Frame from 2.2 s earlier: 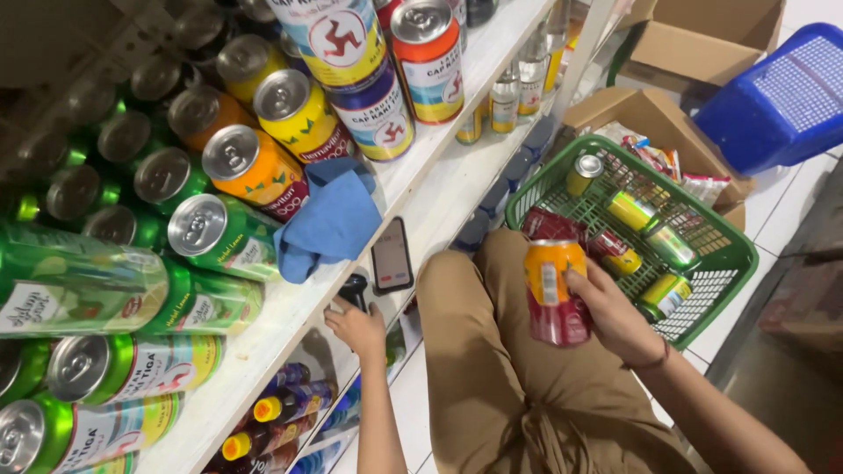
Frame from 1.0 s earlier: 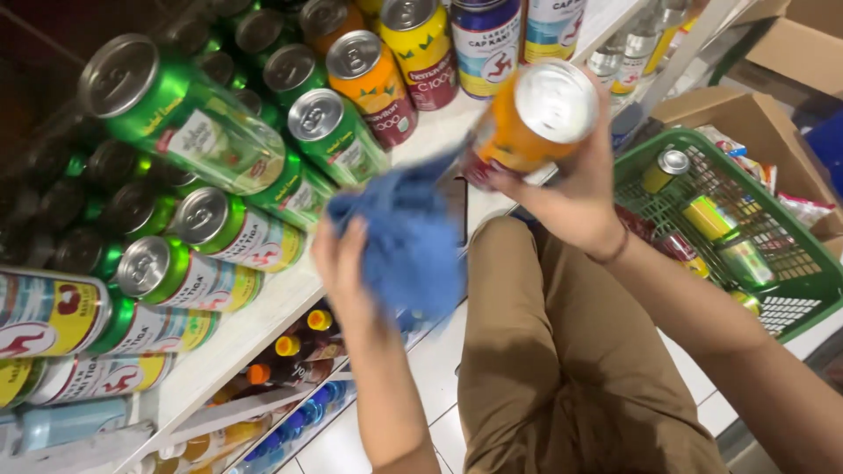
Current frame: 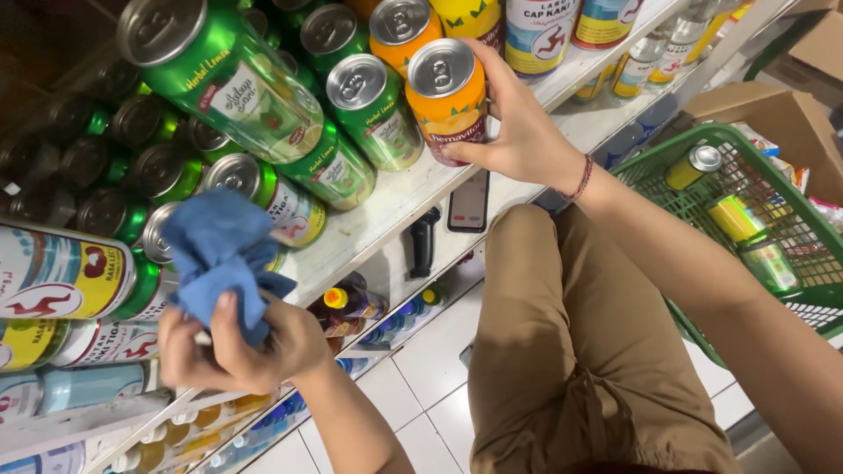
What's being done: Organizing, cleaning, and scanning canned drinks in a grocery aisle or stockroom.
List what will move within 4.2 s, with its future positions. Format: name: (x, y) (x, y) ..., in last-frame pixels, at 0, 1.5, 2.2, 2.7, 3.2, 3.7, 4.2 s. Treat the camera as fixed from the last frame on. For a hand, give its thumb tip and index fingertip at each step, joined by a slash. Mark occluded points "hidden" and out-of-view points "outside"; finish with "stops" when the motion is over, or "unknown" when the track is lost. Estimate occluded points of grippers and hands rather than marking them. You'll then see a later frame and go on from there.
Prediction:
orange and maroon can: (448, 103) (403, 133) stops
blue cloth: (221, 257) hidden hidden hidden (258, 277) stops
black barcode scanner: (421, 240) (421, 240) (403, 230) (381, 227) (554, 359) (569, 368) (401, 234)
yellow and maroon can: hidden (683, 244) (706, 280) (703, 320) (673, 314) (666, 316) (622, 334)
left hand: (235, 288)/(223, 303) (447, 317)/(438, 304) (418, 263)/(383, 245) (396, 262)/(380, 257) (541, 421)/(536, 366) (551, 424)/(539, 364) (413, 260)/(380, 239)
right hand: (447, 157)/(456, 48) (671, 256)/(705, 234) (710, 281)/(695, 275) (754, 316)/(692, 300) (722, 309)/(634, 286) (704, 309)/(633, 296) (656, 344)/(615, 305)

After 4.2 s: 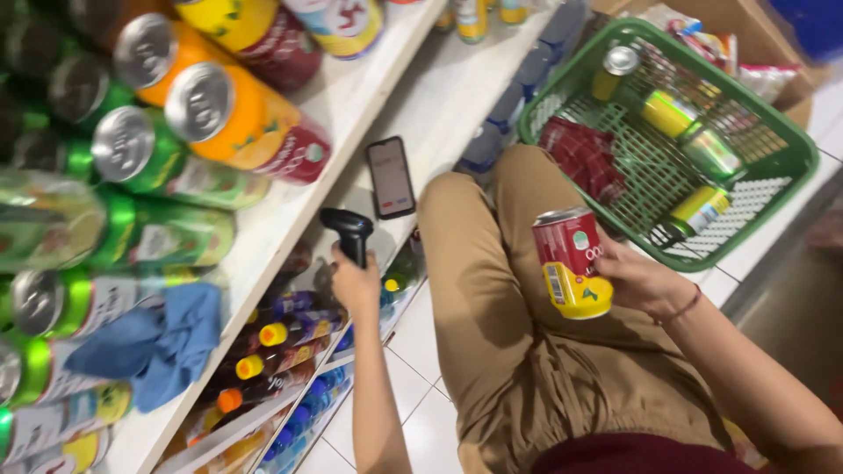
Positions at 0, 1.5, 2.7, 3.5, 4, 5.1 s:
black barcode scanner: (349, 232) (386, 245) stops
yellow and maroon can: (573, 263) (495, 201) (326, 52) (347, 89) stops
yellow and white can with green rim: (698, 211) (698, 211) (698, 211) (698, 211) (735, 187) (616, 205)
left hand: (371, 253)/(333, 243) (519, 268)/(434, 179) (336, 140)/(267, 104) (529, 198)/(491, 153) (637, 184)/(632, 139) (594, 228)/(570, 185)
right hand: (600, 264)/(561, 237) (480, 252)/(477, 168) (344, 115)/(350, 10) (593, 211)/(605, 193) (693, 191)/(756, 192) (694, 199)/(623, 215)

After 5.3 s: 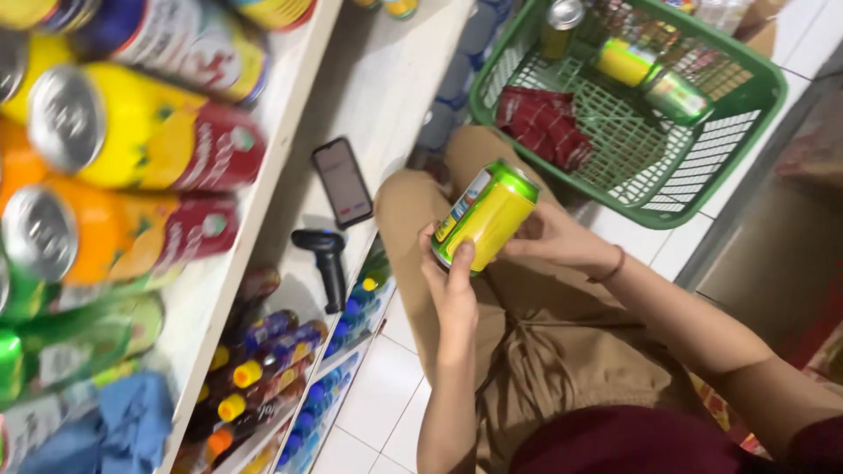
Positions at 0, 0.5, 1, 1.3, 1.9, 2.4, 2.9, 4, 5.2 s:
blue cloth: (112, 428) (112, 428) (112, 428) (112, 428) (112, 428) (112, 428) (112, 428) (112, 428) outside
black barcode scanner: (324, 261) (324, 261) (323, 234) (312, 249) (382, 282) (462, 353) (320, 256) (343, 261) (343, 261)
yellow and white can with green rim: (483, 217) (454, 279) (483, 259) (506, 243) (504, 242) (506, 241) (493, 248) (219, 342) outside
left hand: (466, 243)/(442, 218) (409, 291)/(455, 280) (348, 253)/(308, 245) (339, 260)/(302, 261) (389, 322)/(375, 303) (464, 417)/(437, 347) (344, 279)/(309, 270) (199, 381)/(140, 409) outside
right hand: (508, 248)/(497, 228) (487, 266)/(428, 249) (501, 228)/(455, 247) (523, 216)/(479, 235) (520, 221)/(475, 220) (518, 220)/(483, 220) (518, 215)/(477, 230) (313, 344)/(230, 227) outside

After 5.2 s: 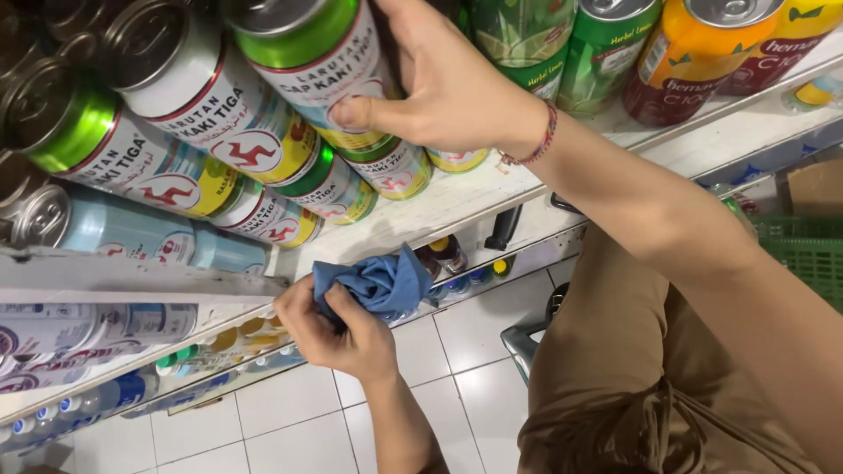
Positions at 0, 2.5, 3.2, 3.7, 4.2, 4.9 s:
green plastic basket: (803, 250) (803, 250) outside outside outside outside
green herbal lemon can: (724, 213) (724, 213) (724, 213) (756, 246) (756, 249) (814, 291)
yellow and white can with green rim: (696, 224) (696, 224) (696, 224) (696, 224) (696, 224) (788, 253)
left hand: (328, 283)/(318, 275) (685, 283)/(691, 260) (754, 267)/(765, 244) (783, 252)/(731, 256) (777, 252)/(750, 256) (814, 303)/(796, 288)
right hand: (337, 118)/outside outside outside outside outside outside

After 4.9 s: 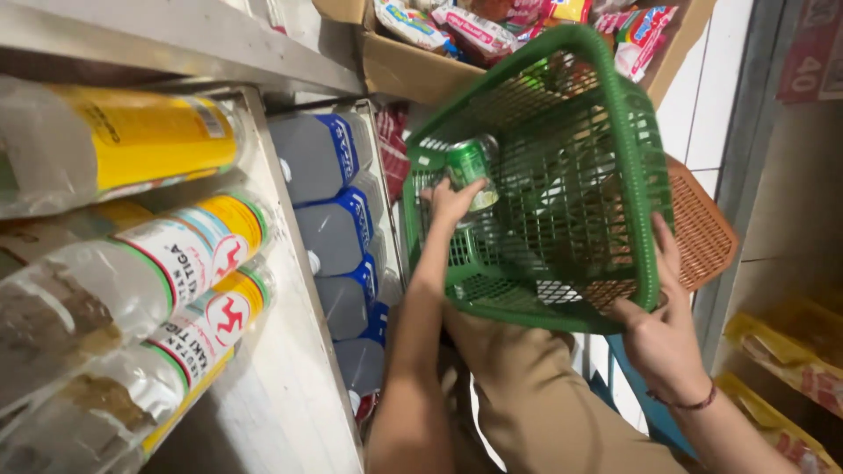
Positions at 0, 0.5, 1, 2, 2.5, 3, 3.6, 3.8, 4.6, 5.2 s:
green plastic basket: (540, 184) (596, 167) (647, 196) (753, 257) (774, 255) (743, 226) (744, 199) (755, 195) (712, 216) (688, 208)
red checked cloth: (393, 147) (393, 147) (393, 147) (393, 147) (393, 147) (393, 147) (393, 147) (393, 147) (393, 147) (390, 122)
green herbal lemon can: (470, 175) (508, 155) (607, 245) (579, 266) stops
yellow and white can with green rim: (446, 196) (468, 161) (556, 195) (572, 218) stops
left hand: (484, 182)/(464, 177) (523, 177)/(487, 156) (584, 270)/(570, 201) (521, 226)/(524, 205) (523, 230)/(528, 212) (507, 226)/(511, 203) (486, 214)/(484, 202) (491, 214)/(491, 204) (419, 183)/(440, 206) (426, 183)/(417, 173)
right hand: (614, 310)/(616, 232) (706, 329)/(734, 258) unknown

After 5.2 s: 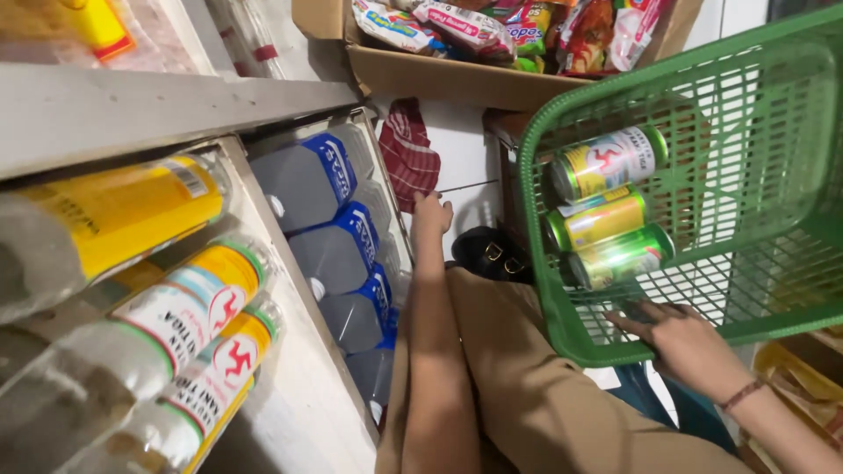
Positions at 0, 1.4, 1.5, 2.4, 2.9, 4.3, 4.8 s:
green plastic basket: (698, 198) (685, 175) (648, 178) (584, 181) stops
red checked cloth: (408, 154) (515, 129) (662, 151) (610, 182) stops
green herbal lemon can: (619, 258) (619, 258) (614, 259) (576, 267) (587, 332) outside outside
left hand: (448, 204)/(438, 196) (548, 291)/(542, 291) (664, 325)/(670, 313) (560, 266)/(546, 270) outside/(615, 437) unknown
right hand: (663, 353)/(604, 308) (618, 342)/(571, 316) (605, 337)/(571, 313) (596, 249)/(609, 254) (620, 315)/(580, 310) outside outside

